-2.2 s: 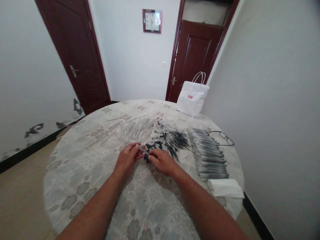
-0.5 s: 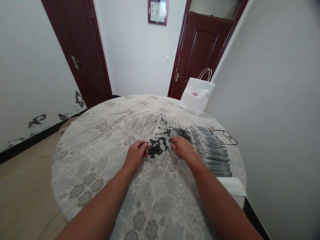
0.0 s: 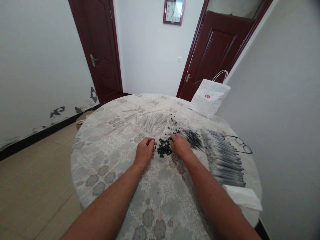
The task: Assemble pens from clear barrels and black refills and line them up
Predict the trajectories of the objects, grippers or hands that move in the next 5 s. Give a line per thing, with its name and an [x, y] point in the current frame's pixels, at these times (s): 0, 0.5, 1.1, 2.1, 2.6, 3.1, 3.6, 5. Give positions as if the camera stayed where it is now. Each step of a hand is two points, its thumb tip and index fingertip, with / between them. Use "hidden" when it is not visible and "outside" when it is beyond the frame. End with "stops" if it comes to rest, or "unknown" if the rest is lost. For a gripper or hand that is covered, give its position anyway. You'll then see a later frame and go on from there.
left hand: [156, 140]/[156, 141] [145, 138]/[145, 135] [146, 139]/[147, 137] [162, 147]/[165, 144] [159, 143]/[158, 142] stops
right hand: [173, 141]/[172, 140] [162, 135]/[161, 131] [159, 142]/[159, 139] [170, 141]/[167, 139] [193, 145]/[192, 144] [191, 153]/[190, 150] [192, 148]/[190, 147] [186, 142]/[181, 138]

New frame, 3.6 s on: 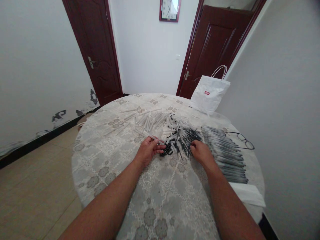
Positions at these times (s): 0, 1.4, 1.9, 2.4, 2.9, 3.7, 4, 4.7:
clear pen barrel: [156, 140] [156, 140] [162, 145] [156, 142] [157, 141] stops
left hand: [159, 140]/[158, 140] [158, 140]/[156, 140] [163, 145]/[162, 145] [156, 139]/[155, 140] [159, 141]/[158, 140] [160, 142]/[159, 142] [162, 143]/[160, 143] [162, 144]/[161, 143]
right hand: [192, 146]/[191, 145] [185, 140]/[180, 136] [179, 141]/[173, 139] [174, 153]/[172, 153] [174, 145]/[174, 144] [169, 147]/[169, 145] [169, 147]/[169, 146] [172, 146]/[170, 146]

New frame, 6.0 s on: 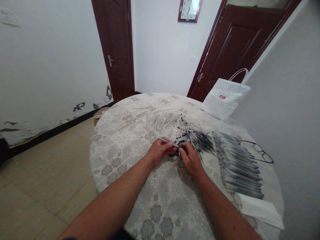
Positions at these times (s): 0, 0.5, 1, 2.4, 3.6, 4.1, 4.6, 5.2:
clear pen barrel: [170, 143] [170, 143] [170, 143] [168, 142] [160, 135] [162, 136] [167, 143] [171, 143]
black pen refill: hidden hidden hidden [202, 140] [179, 140] [176, 141] hidden hidden
left hand: [173, 144]/[171, 144] [174, 144]/[171, 145] [174, 144]/[172, 145] [173, 146]/[173, 141] [162, 136]/[162, 134] [164, 137]/[164, 135] [160, 134]/[160, 133] [169, 137]/[168, 136]
right hand: [181, 149]/[179, 149] [182, 148]/[180, 150] [181, 148]/[180, 151] [201, 140]/[197, 141] [193, 143]/[190, 143] [187, 145]/[185, 144] [177, 152]/[173, 150] [179, 150]/[176, 150]

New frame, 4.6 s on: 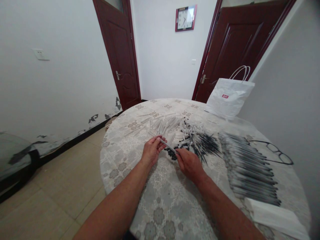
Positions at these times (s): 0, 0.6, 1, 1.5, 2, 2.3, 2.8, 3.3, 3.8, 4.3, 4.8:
clear pen barrel: [167, 146] [172, 146] [190, 149] [244, 143] [244, 146] hidden hidden hidden hidden hidden hidden
left hand: [160, 138]/[161, 137] [169, 141]/[169, 139] [172, 143]/[171, 144] [170, 143]/[170, 146] [169, 143]/[169, 146] [166, 142]/[167, 143] [162, 142]/[162, 140] [162, 142]/[163, 140] [146, 138]/[147, 136] [160, 144]/[163, 140] [162, 145]/[165, 140]
right hand: [177, 155]/[174, 153] [179, 152]/[177, 153] [194, 153]/[194, 153] [249, 147]/[246, 145] [248, 148]/[244, 147] [205, 147]/[203, 146] [173, 145]/[171, 145] [170, 143]/[172, 142] [176, 139]/[176, 136] [187, 144]/[187, 142] [189, 144]/[189, 143]

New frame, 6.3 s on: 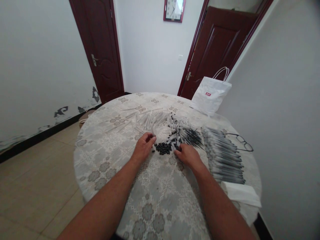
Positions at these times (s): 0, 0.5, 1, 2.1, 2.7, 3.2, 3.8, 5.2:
clear pen barrel: hidden [150, 137] [154, 139] [161, 145] [149, 138] [152, 139] [156, 140] [157, 140]
left hand: [156, 138]/[155, 138] [155, 137]/[153, 136] [156, 138]/[155, 138] [166, 149]/[167, 147] [148, 135]/[148, 136] [154, 137]/[152, 138] [159, 139]/[156, 138] [161, 142]/[159, 140]
right hand: [176, 151]/[180, 153] [181, 152]/[180, 154] [170, 142]/[170, 141] [171, 143]/[164, 140] [172, 151]/[170, 148] [169, 147]/[168, 147] [167, 145]/[167, 143] [169, 146]/[167, 147]

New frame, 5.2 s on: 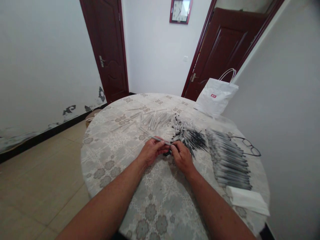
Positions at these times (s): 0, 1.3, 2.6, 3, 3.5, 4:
left hand: [165, 142]/[163, 141] [165, 141]/[163, 141] [159, 136]/[159, 135] [161, 137]/[164, 137] [164, 141]/[165, 139] [167, 144]/[170, 144]
right hand: [173, 146]/[171, 148] [172, 146]/[171, 148] [173, 144]/[170, 152] [196, 143]/[195, 144] [183, 154]/[181, 153] [183, 146]/[182, 147]

